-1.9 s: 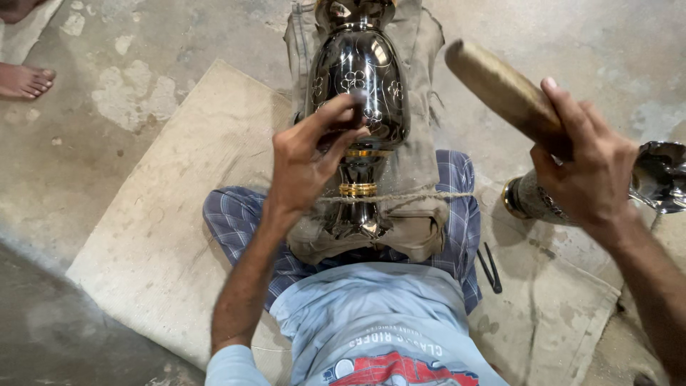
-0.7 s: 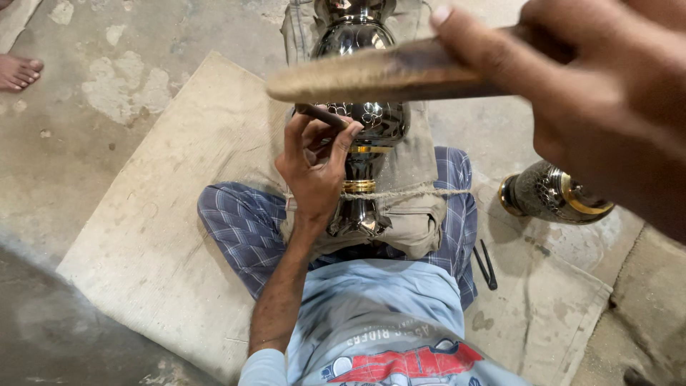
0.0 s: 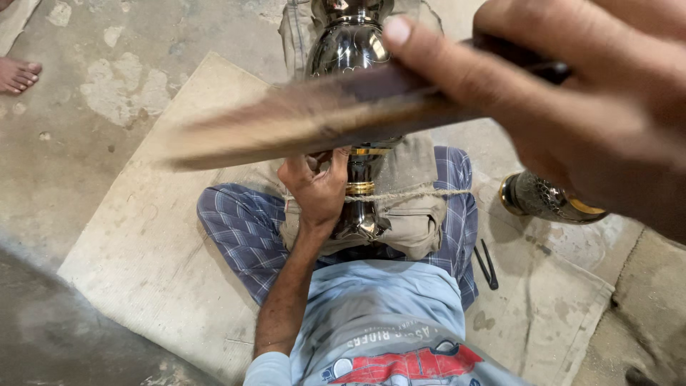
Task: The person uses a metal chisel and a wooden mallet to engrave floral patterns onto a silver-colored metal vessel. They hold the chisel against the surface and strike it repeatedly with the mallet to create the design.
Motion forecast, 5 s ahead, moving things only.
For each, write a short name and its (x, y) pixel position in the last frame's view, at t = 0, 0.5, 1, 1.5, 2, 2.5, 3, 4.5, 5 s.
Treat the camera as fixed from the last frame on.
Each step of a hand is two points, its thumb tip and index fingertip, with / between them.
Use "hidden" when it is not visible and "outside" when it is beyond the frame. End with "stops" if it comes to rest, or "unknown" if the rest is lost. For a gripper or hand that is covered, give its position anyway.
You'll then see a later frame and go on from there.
dark metal chisel: (333, 119) (340, 120) (366, 113) (353, 117) (339, 121) (333, 124) (327, 127) (354, 108) (380, 106)
flat wooden mallet stick: (386, 105) (395, 72) (496, 52) (497, 125) (498, 117) (447, 110) (451, 91) (470, 59) (492, 86)
left hand: (345, 136)/(325, 119) (354, 130)/(331, 102) (361, 133)/(360, 103) (364, 133)/(385, 113) (353, 133)/(335, 103) (341, 143)/(329, 127) (351, 136)/(326, 119) (356, 123)/(351, 96) (371, 127)/(382, 93)
right hand: (469, 96)/(417, 54) (514, 80)/(467, 31) (569, 93)/(541, 36) (544, 128)/(551, 89) (538, 136)/(516, 91) (543, 118)/(493, 72) (547, 94)/(489, 41) (544, 85)/(515, 17) (548, 117)/(551, 78)

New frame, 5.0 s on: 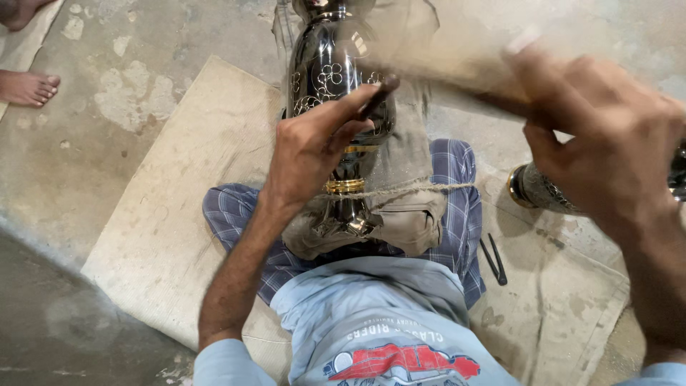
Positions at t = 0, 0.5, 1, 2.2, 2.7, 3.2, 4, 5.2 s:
dark metal chisel: (373, 102) (392, 122) (401, 129) (415, 130) (414, 134) (415, 138) (396, 86) (399, 98)
flat wooden mallet stick: (488, 75) (476, 130) (481, 153) (491, 152) (470, 142) (476, 143) (494, 119) (508, 105)
left hand: (366, 124)/(373, 89) (365, 133)/(405, 105) (368, 128)/(408, 110) (381, 130)/(422, 116) (387, 133)/(425, 119) (390, 137)/(422, 123) (371, 113)/(393, 73) (369, 121)/(393, 85)
right hand: (549, 106)/(548, 64) (507, 150)/(536, 113) (481, 176)/(504, 138) (457, 183)/(473, 185) (458, 185)/(469, 187) (461, 187)/(477, 183) (461, 195)/(487, 162) (509, 136)/(536, 96)

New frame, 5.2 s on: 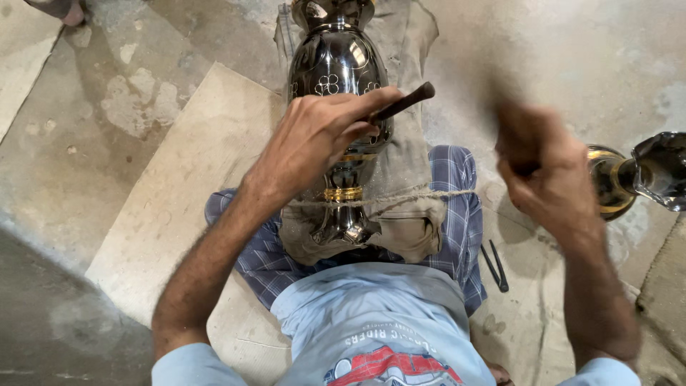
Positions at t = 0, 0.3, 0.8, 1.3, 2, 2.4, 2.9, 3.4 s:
dark metal chisel: (399, 105) (379, 102) (367, 104) (342, 105) (353, 109) (369, 106) (397, 120) (408, 118)
flat wooden mallet stick: (507, 113) (457, 81) (440, 79) (444, 32) (440, 74) (503, 48) (554, 90) (480, 130)
left hand: (369, 128)/(393, 93) (363, 125)/(373, 90) (356, 126)/(360, 93) (357, 127)/(335, 88) (360, 130)/(350, 95) (366, 135)/(364, 93) (371, 140)/(396, 109) (377, 143)/(409, 110)
right hand: (508, 143)/(535, 104) (522, 122)/(532, 73) (514, 113)/(509, 57) (521, 88)/(519, 2) (494, 80)/(478, 33) (504, 105)/(510, 51) (503, 139)/(508, 124) (475, 186)/(499, 150)

